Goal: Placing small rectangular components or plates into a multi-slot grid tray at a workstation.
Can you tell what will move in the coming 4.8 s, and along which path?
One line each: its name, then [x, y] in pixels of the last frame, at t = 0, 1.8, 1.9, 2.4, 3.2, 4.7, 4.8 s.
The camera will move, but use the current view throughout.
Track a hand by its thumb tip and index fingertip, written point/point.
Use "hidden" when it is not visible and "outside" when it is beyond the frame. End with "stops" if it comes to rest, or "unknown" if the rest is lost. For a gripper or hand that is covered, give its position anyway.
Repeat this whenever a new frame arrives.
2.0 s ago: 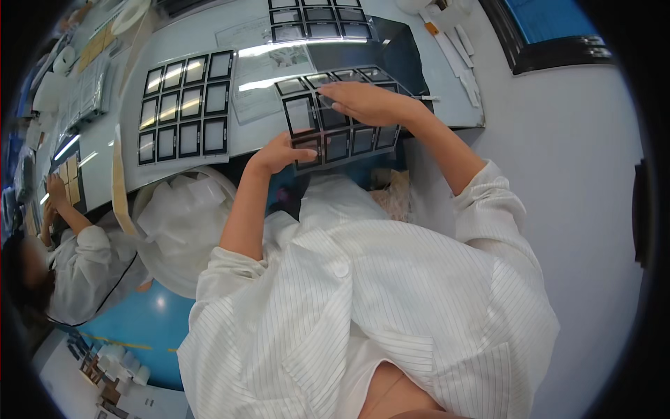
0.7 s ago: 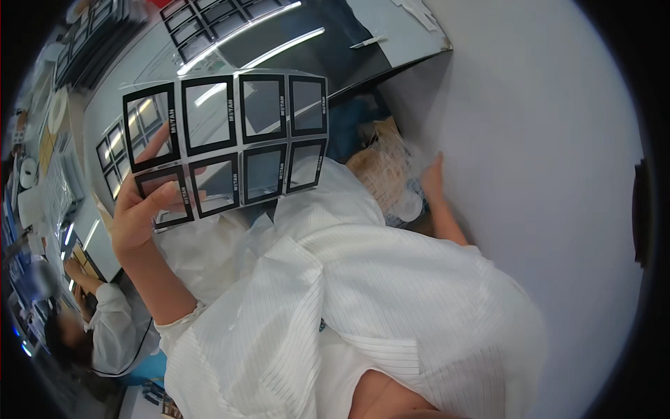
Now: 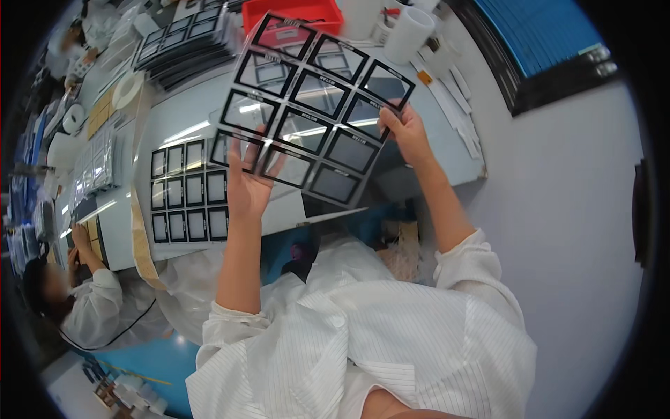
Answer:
clear sheet of black rectangular frames: [312, 110] [304, 78] stops
clear sheet of black rectangular frames: [191, 191] [191, 191] [191, 191] [174, 196] [304, 194] [346, 222] [340, 224]
left hand: [236, 153]/[243, 129] [232, 180]/[209, 174] [231, 189]/[205, 183] [229, 188]/[213, 185] [297, 255]/[300, 245] [328, 234]/[334, 224] [326, 240]/[333, 227]
right hand: [383, 111]/[382, 108] [231, 149]/[226, 131] [226, 144]/[229, 129] [224, 129]/[239, 126] [377, 142]/[374, 135] [369, 226]/[346, 205] [368, 226]/[343, 205]

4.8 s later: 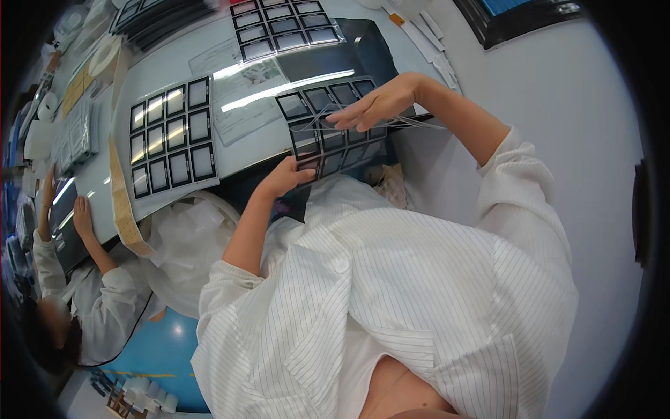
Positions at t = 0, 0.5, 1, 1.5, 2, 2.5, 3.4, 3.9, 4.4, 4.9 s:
clear sheet of black rectangular frames: [333, 126] [343, 145] [257, 133] [332, 69] [289, 26] [279, 24] stops
clear sheet of black rectangular frames: [171, 136] [171, 136] [171, 136] [171, 136] [171, 136] [171, 136] [171, 136] [171, 136] [185, 120] [310, 114]
left hand: [316, 165]/[321, 155] [306, 165]/[313, 155] [232, 152]/[240, 115] [292, 89]/[288, 55] [239, 68]/[245, 74] [239, 60]/[242, 71] [215, 108]/[196, 106] [211, 125]/[197, 127] [282, 160]/[272, 158] [299, 169]/[306, 169]
right hand: [361, 131]/[331, 120] [464, 65]/[429, 61] [425, 217]/[428, 204] [382, 109]/[354, 112] [322, 0]/[325, 3] [306, 4]/[310, 7] [232, 81]/[227, 74] [223, 88]/[222, 83] [226, 87]/[225, 81] [351, 100]/[356, 78]

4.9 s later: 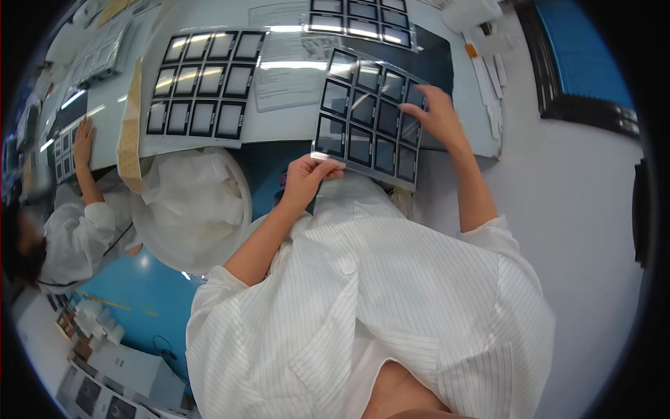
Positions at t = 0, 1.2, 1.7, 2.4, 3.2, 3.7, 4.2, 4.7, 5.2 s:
clear sheet of black rectangular frames: [368, 117] [395, 136] [391, 142] [309, 191] [411, 66] [408, 18] outside outside outside
left hand: [330, 162]/[337, 164] [329, 130]/[335, 115] [339, 147]/[340, 139] [243, 158]/[262, 135] [293, 68]/[304, 51] [328, 81]/[333, 67] [307, 40]/[309, 45] [311, 20]/[300, 31] [309, 24]/[297, 33]
right hand: [406, 115]/[419, 95] [384, 154]/[378, 120] [415, 154]/[386, 132] [463, 254]/[467, 245] [446, 130]/[418, 98] [425, 57]/[410, 56] [424, 14]/[422, 18] [402, 9]/[404, 13] [401, 9]/[402, 12]

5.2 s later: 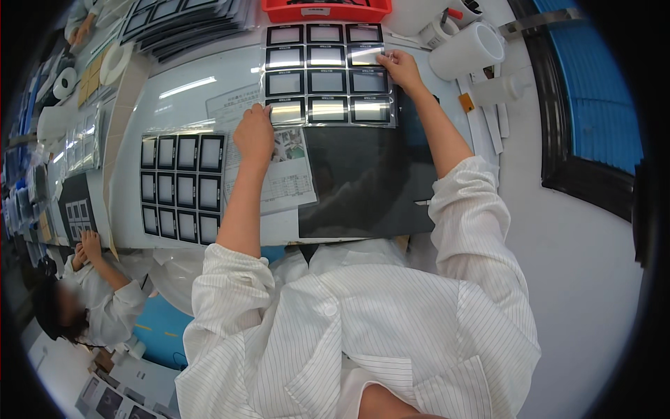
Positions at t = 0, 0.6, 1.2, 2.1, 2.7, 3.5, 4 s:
clear sheet of black rectangular frames: [327, 75] [328, 76] [326, 74] [324, 214] [318, 234] [314, 239] [314, 238]
small white craft knife: [422, 202] [422, 202] [422, 202] [422, 202] [416, 190] [273, 246] [262, 243]
left hand: [268, 107]/[259, 117] [270, 109]/[257, 107] [268, 112]/[259, 98] [264, 229]/[268, 234] [275, 251]/[281, 253] [274, 248]/[283, 246] [273, 248]/[283, 245]
right hand: [376, 56]/[379, 58] [395, 92]/[408, 89] [380, 95]/[388, 102] [379, 242]/[384, 234] [412, 195]/[415, 189] [278, 245]/[275, 242] [273, 243]/[268, 240]

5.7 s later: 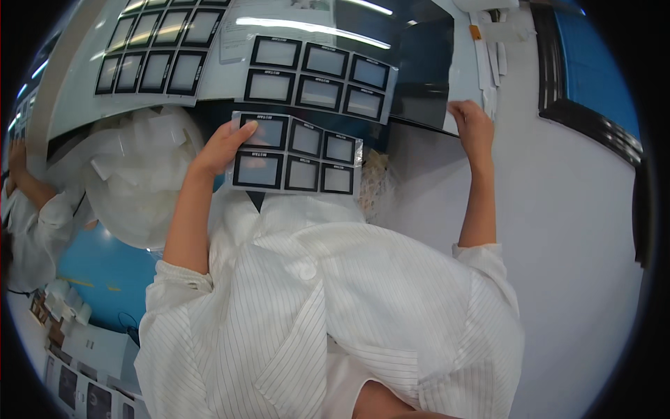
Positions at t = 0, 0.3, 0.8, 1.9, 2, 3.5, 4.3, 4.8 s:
clear sheet of black rectangular frames: [298, 155] [302, 161] [317, 79] hidden hidden hidden hidden hidden
clear sheet of black rectangular frames: [157, 42] [157, 42] [157, 42] [157, 42] [157, 42] [172, 19] [369, 20] [360, 22]
small white craft knife: [451, 107] [446, 71] stops
left hand: [256, 123]/[262, 131] [259, 129]/[263, 136] [255, 65]/[226, 54] unknown
right hand: [445, 117]/[447, 116] [358, 172]/[358, 171] [377, 100]/[401, 90] unknown

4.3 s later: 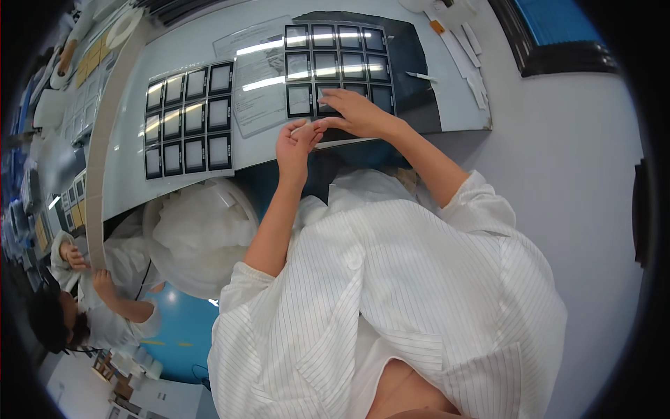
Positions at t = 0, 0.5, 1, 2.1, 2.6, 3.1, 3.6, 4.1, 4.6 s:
clear sheet of black rectangular frames: [338, 69] [334, 68] [341, 73] [338, 86] [340, 108] [339, 120] [343, 129] [351, 126] [346, 128]
left hand: [305, 124]/[308, 125] [277, 124]/[267, 112] [281, 126]/[276, 124] [329, 119]/[333, 117] [317, 154]/[319, 146] [314, 144]/[317, 140] [314, 157]/[318, 150] [324, 139]/[331, 129] [322, 150]/[327, 140]
right hand: [327, 125]/[324, 99] [350, 104]/[362, 80] [385, 93]/[388, 97] [327, 131]/[324, 97] [330, 112]/[323, 98] [346, 145]/[325, 120] [352, 152]/[324, 130] [367, 135]/[334, 106] [358, 136]/[328, 119]

